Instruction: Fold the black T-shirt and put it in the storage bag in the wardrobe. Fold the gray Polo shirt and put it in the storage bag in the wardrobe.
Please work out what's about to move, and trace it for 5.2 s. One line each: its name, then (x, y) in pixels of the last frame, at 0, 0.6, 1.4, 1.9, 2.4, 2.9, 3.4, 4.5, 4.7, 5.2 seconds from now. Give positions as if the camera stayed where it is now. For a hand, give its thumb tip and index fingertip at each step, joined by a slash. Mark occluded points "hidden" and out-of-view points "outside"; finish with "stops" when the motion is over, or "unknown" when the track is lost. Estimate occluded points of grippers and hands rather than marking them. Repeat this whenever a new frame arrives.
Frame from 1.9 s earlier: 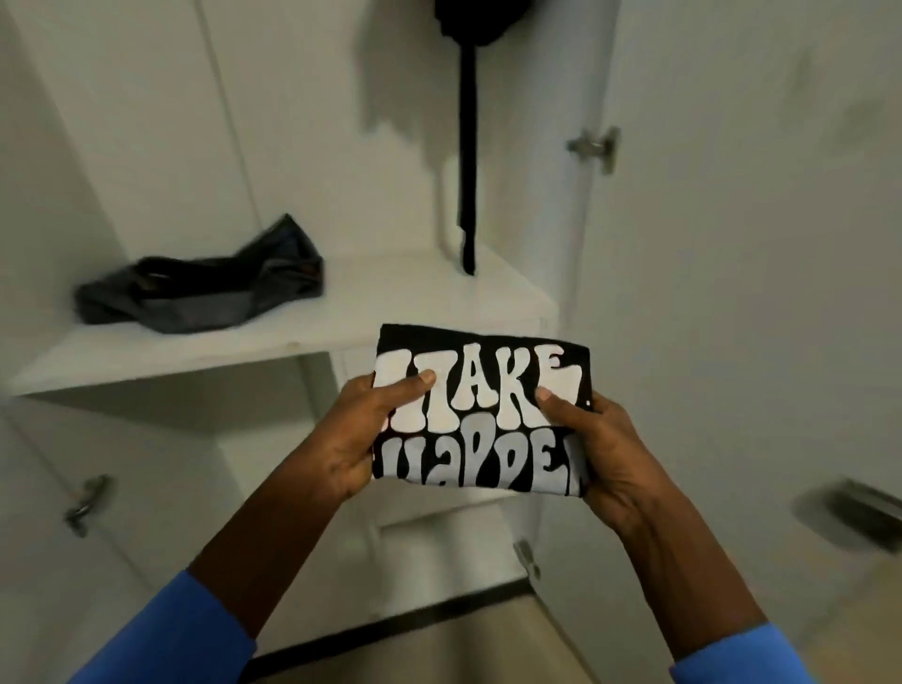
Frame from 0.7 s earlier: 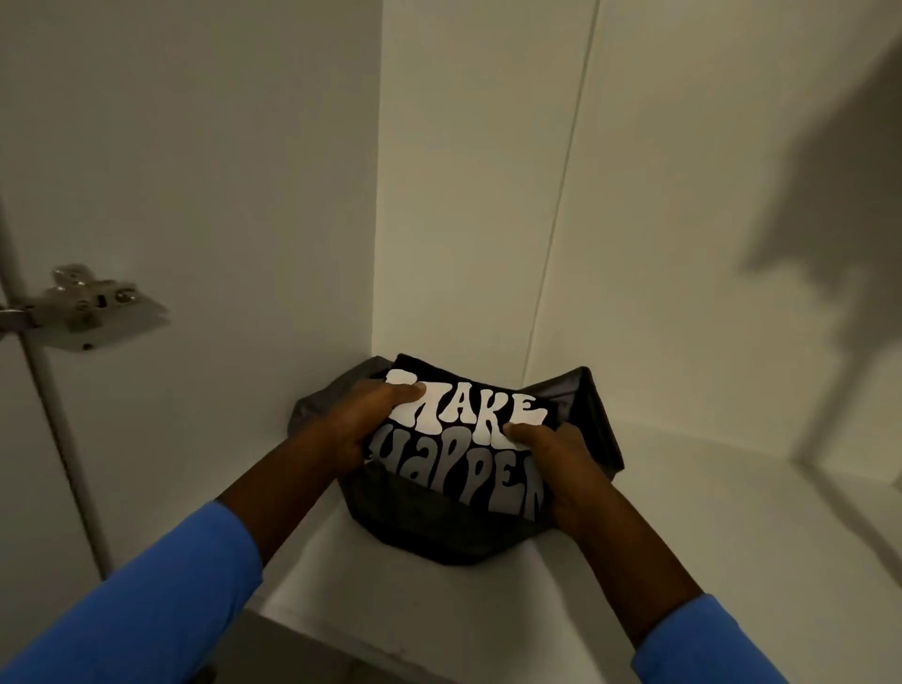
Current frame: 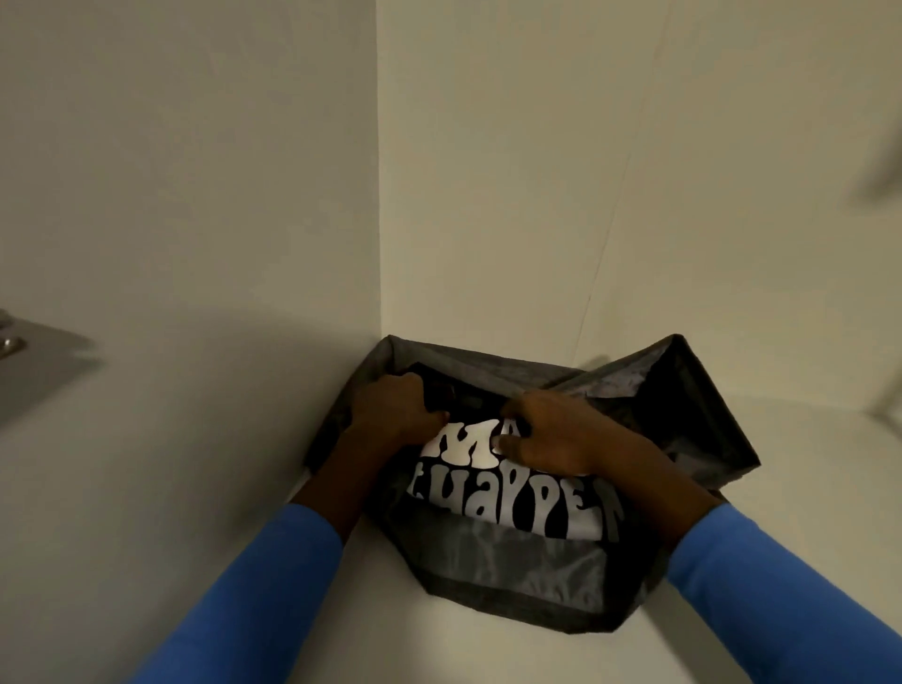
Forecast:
black T-shirt with white lettering: (496, 472) (465, 426) (443, 401) (466, 443) hidden hidden hidden hidden hidden hidden
dark gray fabric storage bag: (536, 522) (514, 475) (549, 443) (585, 499) (585, 499) hidden hidden hidden hidden hidden
left hand: (447, 409)/(418, 403) (408, 269)/(403, 289) (423, 277)/(421, 300) (628, 411)/(603, 379) unknown
right hand: (493, 441)/(505, 427) (460, 376)/(461, 387) (428, 409)/(461, 363) (674, 495)/(719, 404) unknown

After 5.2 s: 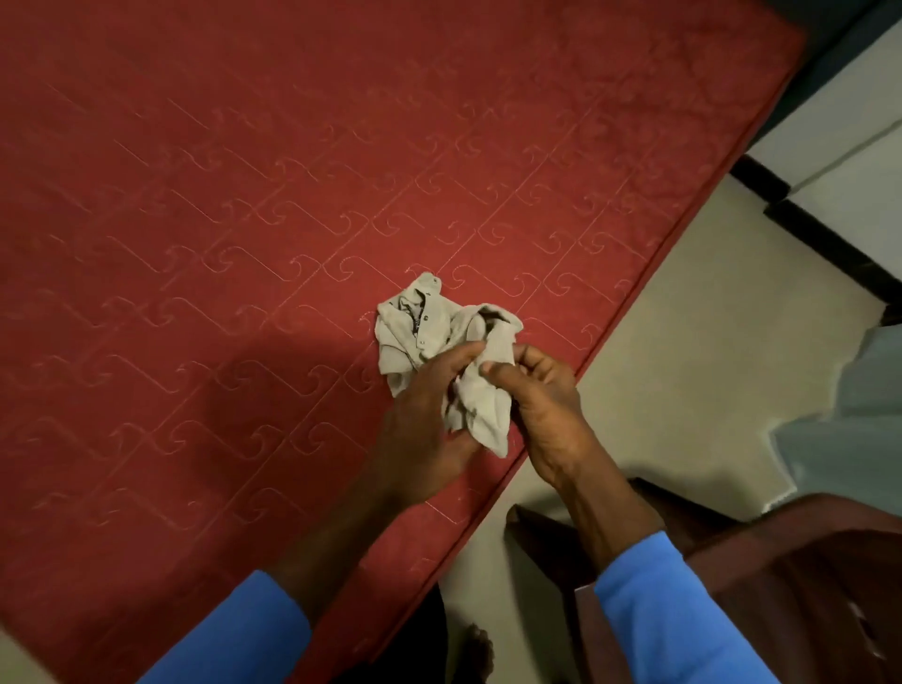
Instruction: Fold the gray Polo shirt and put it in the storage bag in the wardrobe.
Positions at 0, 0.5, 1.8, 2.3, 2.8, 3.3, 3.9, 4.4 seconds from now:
gray polo shirt: (451, 353) (402, 665) outside outside outside outside outside outside
left hand: (492, 419)/(476, 346) outside unknown
right hand: (485, 368)/(480, 359) outside unknown

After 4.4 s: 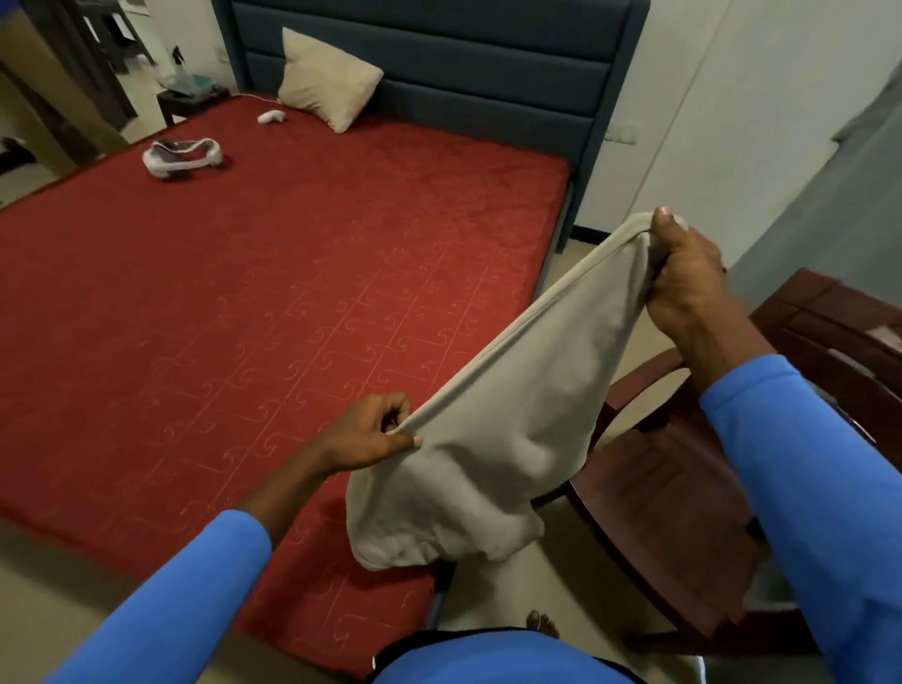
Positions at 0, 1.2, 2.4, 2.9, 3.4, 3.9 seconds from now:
gray polo shirt: (505, 430) (418, 425) (381, 407) (372, 402) (379, 415) (385, 422)
left hand: (421, 441)/(401, 434) (296, 394)/(281, 426) (287, 376)/(285, 377) (282, 375)/(279, 376) (297, 374)/(295, 369) (323, 422)/(329, 395)
right hand: (655, 206)/(647, 219) (604, 244)/(603, 263) (414, 315)/(420, 312) (417, 302)/(422, 303) (410, 306)/(414, 308) (442, 323)/(439, 318)

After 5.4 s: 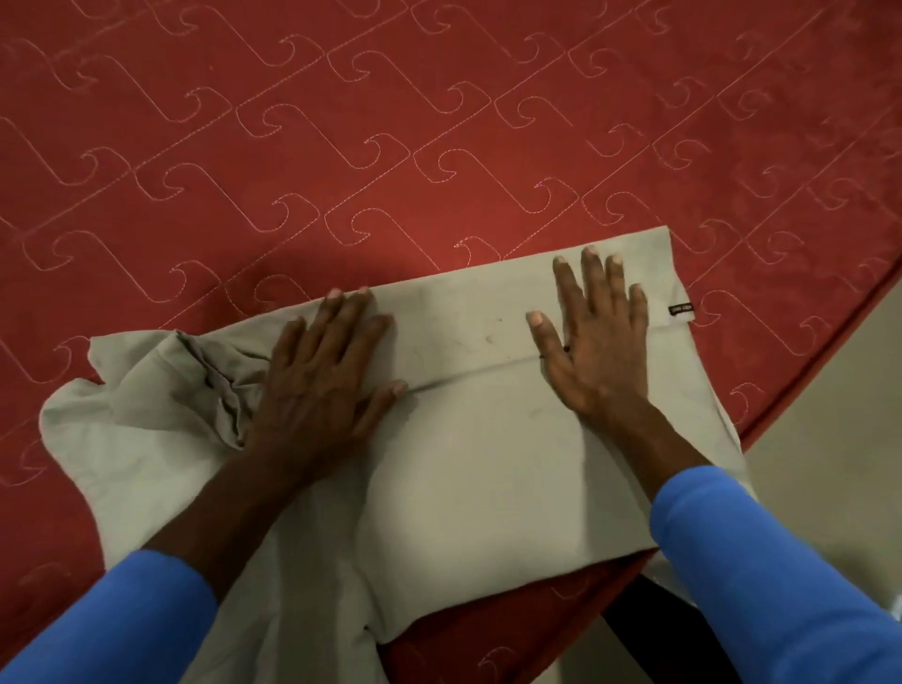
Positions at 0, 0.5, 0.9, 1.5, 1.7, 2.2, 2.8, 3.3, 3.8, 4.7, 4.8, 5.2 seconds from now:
gray polo shirt: (402, 437) (387, 454) (388, 476) (386, 492) (387, 501) (369, 431) (368, 417) (381, 421) (421, 429) (377, 443) (378, 440) (387, 433)
left hand: (390, 378)/(372, 315) (446, 549)/(419, 451) (385, 642)/(421, 560) outside/(375, 615) outside/(358, 660) (272, 452)/(305, 453) (304, 421)/(288, 400) (486, 499)/(501, 466) (375, 610)/(360, 514) (27, 647)/(36, 615) (96, 657)/(68, 627) (103, 608)/(61, 589)
right hand: (543, 307)/(569, 255) (622, 426)/(682, 393) (699, 473)/(703, 490) (733, 509)/(739, 499) (740, 511)/(756, 500) (674, 354)/(668, 338) (709, 365)/(742, 368) (728, 396)/(740, 395) (420, 469)/(421, 407) (325, 561)/(322, 457) (331, 551)/(324, 456) (347, 520)/(321, 471)

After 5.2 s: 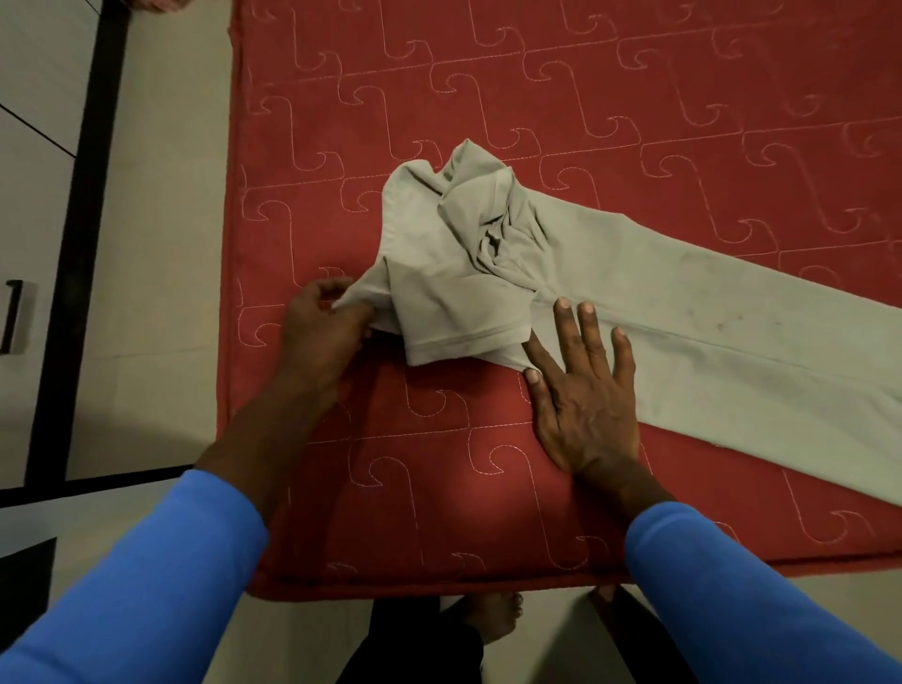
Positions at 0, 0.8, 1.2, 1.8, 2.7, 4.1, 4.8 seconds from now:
gray polo shirt: (613, 322) (584, 316) (579, 309) (556, 305) (617, 326) (592, 323) (576, 306)
left hand: (370, 309)/(352, 282) (411, 209)/(383, 192) (402, 206)/(382, 196) (382, 198)/(392, 185) (464, 333)/(501, 304) (430, 221)/(420, 207) (385, 303)/(377, 307)
right hand: (536, 370)/(533, 326) (475, 251)/(483, 226) (483, 240)/(492, 256) (391, 308)/(399, 300) (548, 331)/(566, 291) (560, 223)/(569, 215) (515, 298)/(526, 305)

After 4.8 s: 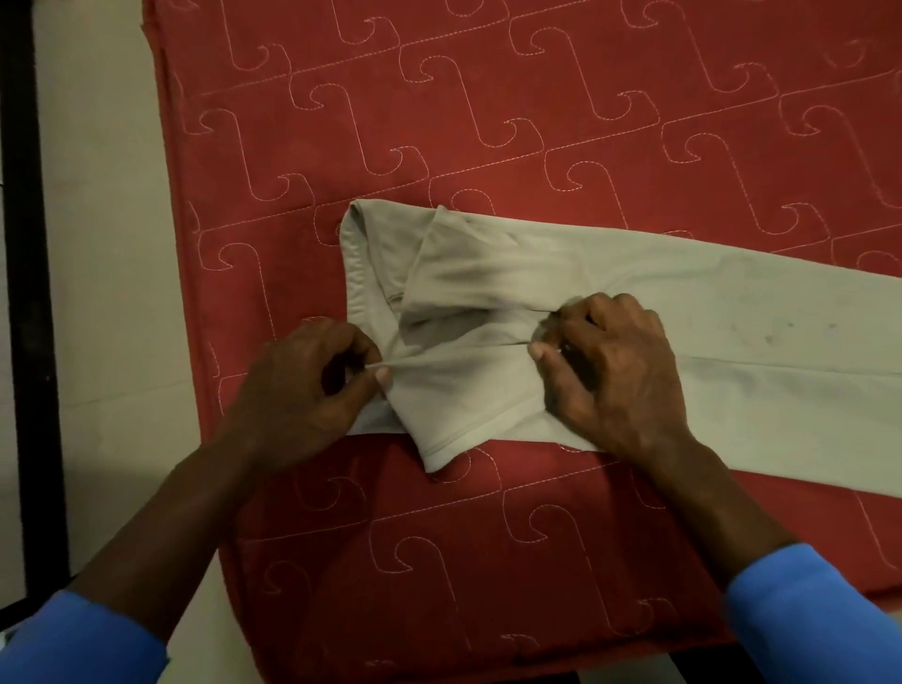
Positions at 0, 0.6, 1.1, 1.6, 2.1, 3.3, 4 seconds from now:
gray polo shirt: (613, 346) (596, 342) (607, 343) (618, 342) (614, 345) (643, 356) (594, 338)
left hand: (389, 371)/(379, 370) (372, 318)/(357, 337) (452, 377)/(424, 350) (438, 371)/(418, 335) (419, 328)/(391, 290) (802, 420)/(779, 306) (753, 252)/(731, 287)
right hand: (539, 341)/(551, 342) (502, 338)/(529, 279) (527, 339)/(548, 281) (536, 352)/(548, 368) (542, 352)/(550, 382) outside (752, 370)/(730, 360)

